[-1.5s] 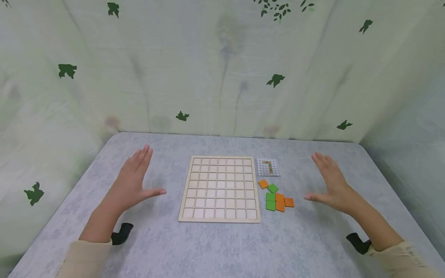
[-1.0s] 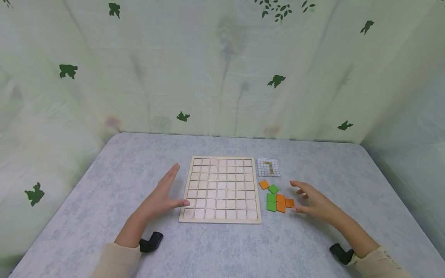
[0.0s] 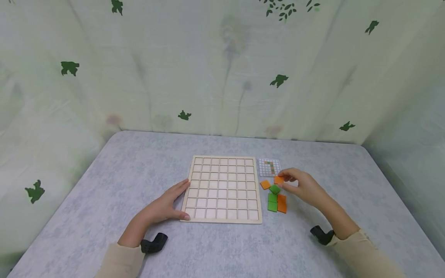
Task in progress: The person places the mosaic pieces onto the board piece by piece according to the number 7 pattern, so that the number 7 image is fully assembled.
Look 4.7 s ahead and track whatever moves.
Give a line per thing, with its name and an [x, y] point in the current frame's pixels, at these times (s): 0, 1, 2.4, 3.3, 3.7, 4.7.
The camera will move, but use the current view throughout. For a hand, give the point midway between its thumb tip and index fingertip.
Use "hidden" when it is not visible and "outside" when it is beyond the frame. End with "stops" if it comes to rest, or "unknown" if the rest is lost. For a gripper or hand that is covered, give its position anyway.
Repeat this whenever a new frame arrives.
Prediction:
orange square tile: [279, 180] [218, 164] [215, 168] stops
green square tile: [275, 189] [275, 189] [275, 189] [275, 189] [268, 171] [226, 164]
right hand: [270, 181] [211, 165] [257, 168] [268, 188] [260, 172] [218, 164]

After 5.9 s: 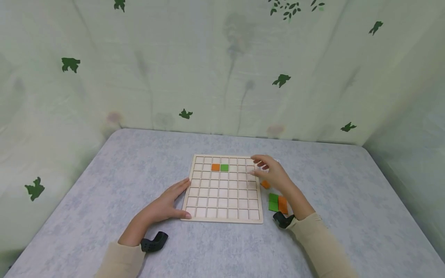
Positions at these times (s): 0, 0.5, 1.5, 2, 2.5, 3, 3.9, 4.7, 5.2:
orange square tile: [266, 185] [265, 184] [248, 160] [234, 167] stops
green square tile: [273, 198] [273, 198] [273, 198] [273, 198] [273, 198] [273, 198] [273, 198] [261, 181] [235, 169]
right hand: [244, 164] [256, 180] [242, 161] [228, 165] [226, 165] [244, 165] [265, 195] [253, 181] [228, 168]

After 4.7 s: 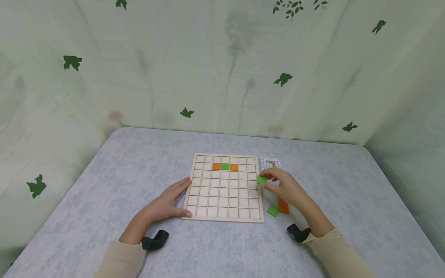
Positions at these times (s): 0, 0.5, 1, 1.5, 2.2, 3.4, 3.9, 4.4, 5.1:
green square tile: [262, 180] [236, 168] [234, 175] stops
orange square tile: [284, 208] [284, 208] [284, 208] [284, 208] [284, 208] [260, 189] [237, 183] stops
right hand: [254, 180] [228, 167] [226, 175] [234, 165] [273, 198] [253, 191] [230, 182] [225, 184] [253, 189]

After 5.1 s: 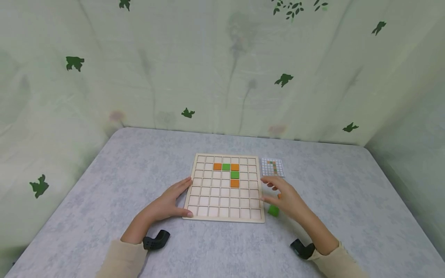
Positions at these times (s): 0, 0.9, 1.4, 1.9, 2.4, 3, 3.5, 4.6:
green square tile: [274, 211] [271, 206] [251, 190] [235, 192] stops
right hand: [254, 189] [263, 207] [244, 191] [227, 192] [236, 188] [270, 195] [276, 199] unknown

